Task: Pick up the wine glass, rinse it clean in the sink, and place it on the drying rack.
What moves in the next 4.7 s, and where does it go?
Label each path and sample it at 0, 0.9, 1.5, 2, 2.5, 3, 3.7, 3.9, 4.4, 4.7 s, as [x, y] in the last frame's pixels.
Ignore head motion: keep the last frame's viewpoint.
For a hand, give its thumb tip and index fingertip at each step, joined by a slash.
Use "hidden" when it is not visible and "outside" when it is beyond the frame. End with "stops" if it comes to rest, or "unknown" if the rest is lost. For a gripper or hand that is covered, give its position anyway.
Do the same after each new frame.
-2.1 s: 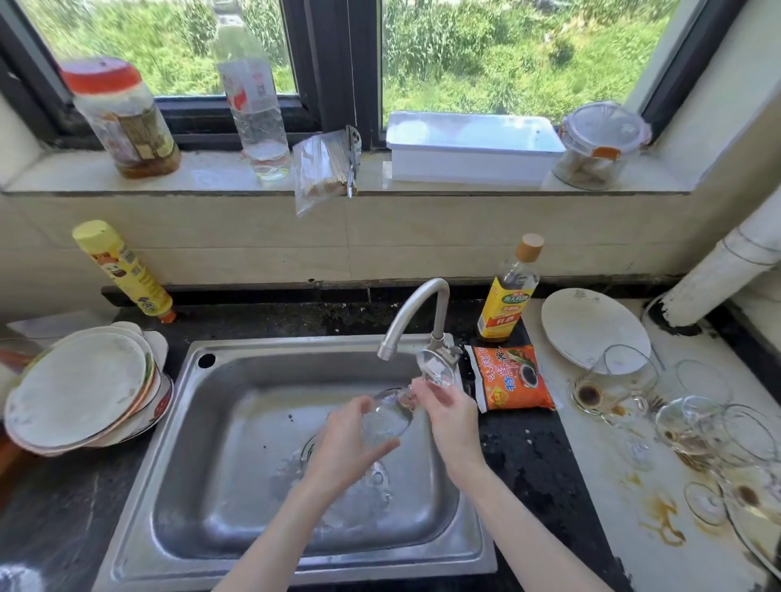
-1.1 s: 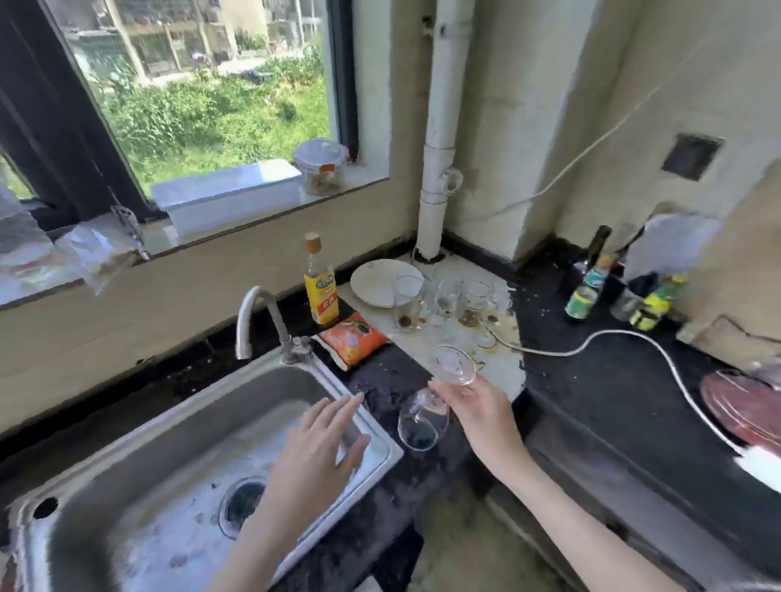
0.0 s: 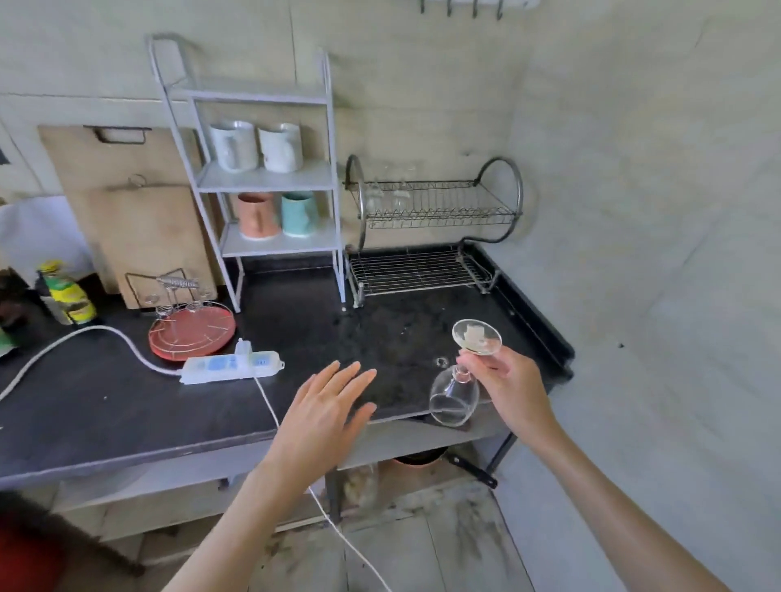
clear wine glass: [460, 381] [449, 180] [422, 200] [421, 200] [420, 200] [420, 200] hidden hidden hidden hidden
left hand: [372, 407]/[369, 386] [383, 201]/[368, 174] [384, 192]/[359, 181] [383, 191]/[359, 183] [386, 220]/[365, 208] [308, 356]/[276, 356] outside outside outside outside
right hand: [459, 358]/[456, 354] [449, 154]/[445, 159] [426, 177]/[422, 184] [426, 184]/[423, 183] [425, 196]/[423, 185] [338, 324]/[313, 306] outside outside outside outside

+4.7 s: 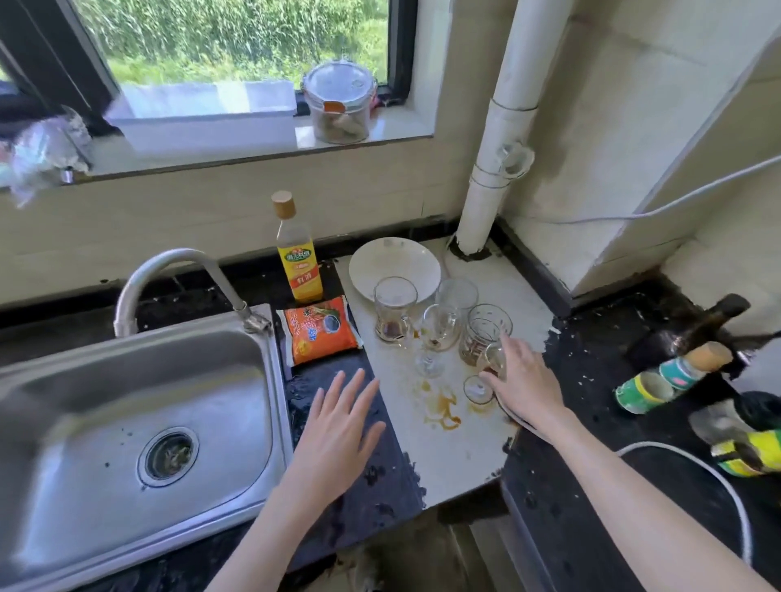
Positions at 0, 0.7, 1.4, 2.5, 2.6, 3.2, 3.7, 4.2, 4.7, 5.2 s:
clear wine glass: [491, 369] [393, 412] [164, 436] [181, 409] [183, 410] [184, 418] [185, 424] [186, 422] [199, 423] [196, 395]
left hand: [386, 421]/[375, 373] [340, 462]/[322, 410] [149, 470]/[121, 430] [167, 406]/[151, 382] [169, 406]/[154, 383] [172, 413]/[160, 389] [174, 413]/[165, 396] [172, 401]/[174, 411] [182, 401]/[185, 418] [152, 381]/[157, 371]
right hand: [480, 369]/[506, 326] [394, 428]/[382, 377] [100, 467]/[94, 399] [225, 338]/[239, 311] [222, 341]/[237, 313] [221, 378]/[240, 343] [222, 380]/[242, 345] [216, 372]/[239, 362] [179, 392]/[184, 409] [187, 355]/[142, 380]

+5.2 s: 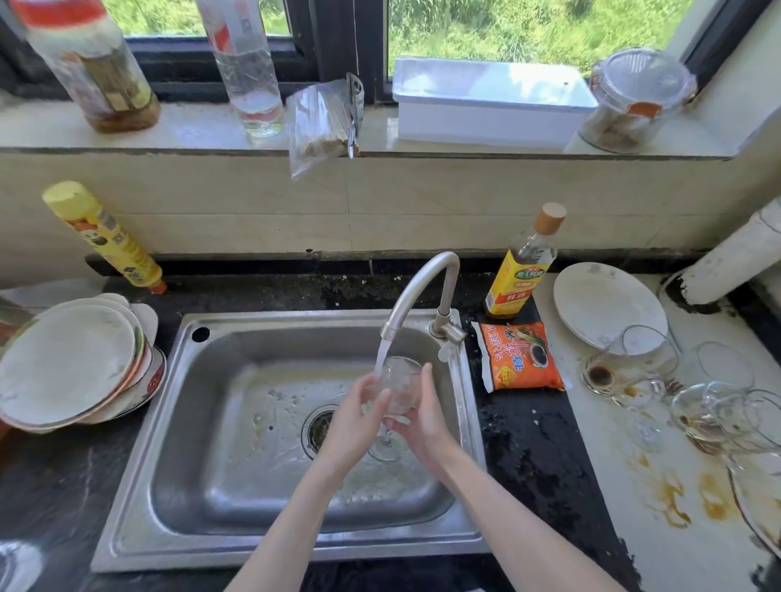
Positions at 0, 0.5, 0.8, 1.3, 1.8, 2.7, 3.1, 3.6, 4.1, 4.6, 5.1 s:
clear wine glass: [395, 398] [376, 402] [387, 402] [384, 399] [384, 387] [390, 392] [391, 392] [397, 391] [391, 388] [392, 398] [391, 387]
left hand: [391, 387]/[383, 371] [352, 346]/[390, 361] [372, 350]/[377, 350] [369, 355]/[375, 351] [382, 372]/[384, 381] [391, 415]/[394, 413] [390, 417]/[397, 412] [387, 413]/[392, 409] [376, 379]/[374, 383] [382, 379]/[382, 388] [397, 403]/[396, 387]
right hand: [421, 365]/[371, 378] [371, 375]/[360, 372] [400, 353]/[356, 396] [384, 349]/[357, 378] [387, 349]/[378, 366] [380, 352]/[374, 371] [383, 356]/[373, 375] [394, 338]/[362, 383] [397, 346]/[364, 377] [403, 360]/[371, 406] [405, 345]/[367, 370]

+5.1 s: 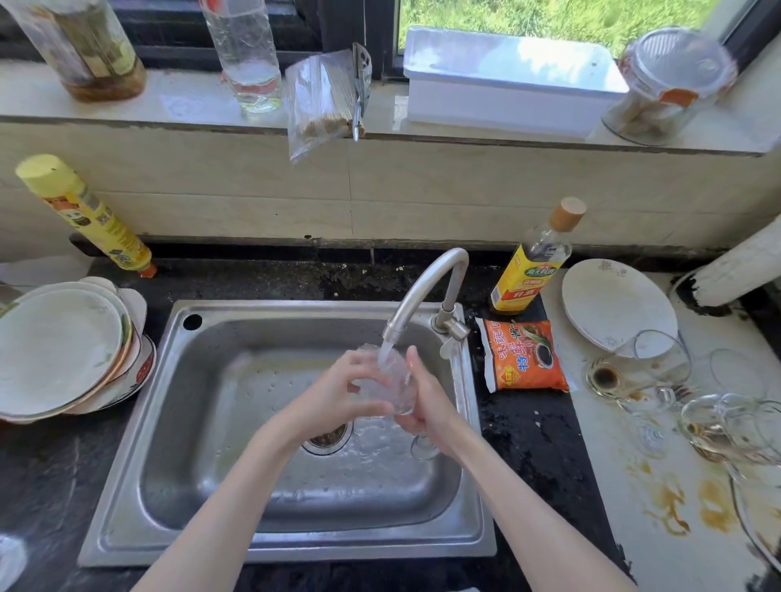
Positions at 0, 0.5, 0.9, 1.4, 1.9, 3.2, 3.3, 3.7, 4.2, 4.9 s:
clear wine glass: [392, 389] [390, 382] [360, 373] [336, 359] [349, 381] [395, 382] [394, 382] [395, 383] [385, 383] [388, 368]
left hand: [398, 408]/[397, 390] [385, 394]/[372, 396] [354, 353]/[341, 370] [315, 342]/[322, 351] [329, 363]/[333, 372] [384, 354]/[398, 341] [374, 349]/[400, 343] [391, 355]/[404, 347] [371, 337]/[396, 339] [415, 377]/[392, 332]
right hand: [407, 345]/[366, 370] [383, 350]/[360, 367] [379, 376]/[373, 398] [384, 344]/[371, 355] [381, 365]/[370, 361] [397, 397]/[391, 396] [398, 411]/[395, 402] [400, 410]/[397, 405] [398, 410]/[395, 404] [420, 379]/[420, 372]

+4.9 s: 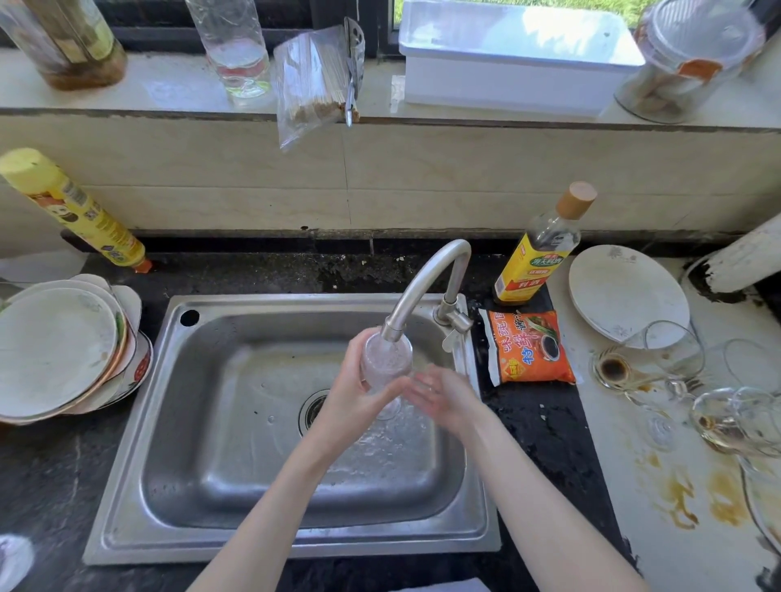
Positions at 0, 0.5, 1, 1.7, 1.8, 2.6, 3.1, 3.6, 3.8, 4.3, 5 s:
clear wine glass: [387, 367] [381, 369] [373, 367] [399, 383] [401, 382] [417, 401] outside outside hidden hidden hidden
left hand: [415, 377]/[391, 329] [408, 384]/[384, 335] [400, 389]/[377, 341] [412, 416]/[392, 363] [407, 419]/[389, 369] [418, 456]/[387, 372] outside/[529, 573] unknown
right hand: [421, 374]/[421, 367] [459, 340]/[447, 343] [469, 332]/[450, 336] [420, 365]/[406, 373] [430, 354]/[422, 367] [445, 355]/[435, 368] outside unknown

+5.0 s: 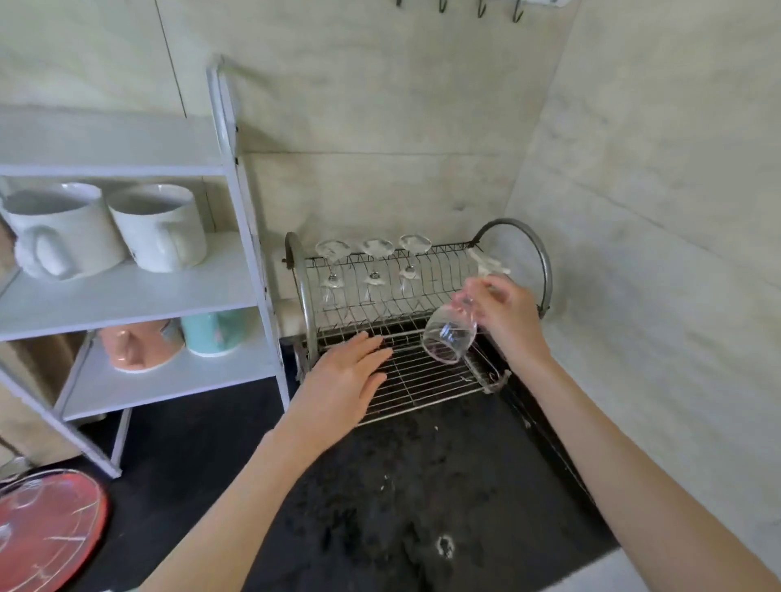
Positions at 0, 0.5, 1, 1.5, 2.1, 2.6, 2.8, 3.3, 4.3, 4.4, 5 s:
clear wine glass: [458, 320] [454, 269] [440, 274] [438, 273] [438, 273] hidden hidden hidden hidden hidden hidden
left hand: [382, 373]/[390, 340] [390, 357]/[370, 338] [387, 357]/[370, 333] [393, 366]/[374, 325] outside unknown
right hand: [465, 281]/[457, 289] [453, 247]/[455, 268] [439, 254]/[438, 272] [445, 268]/[451, 255] outside/[250, 547] unknown

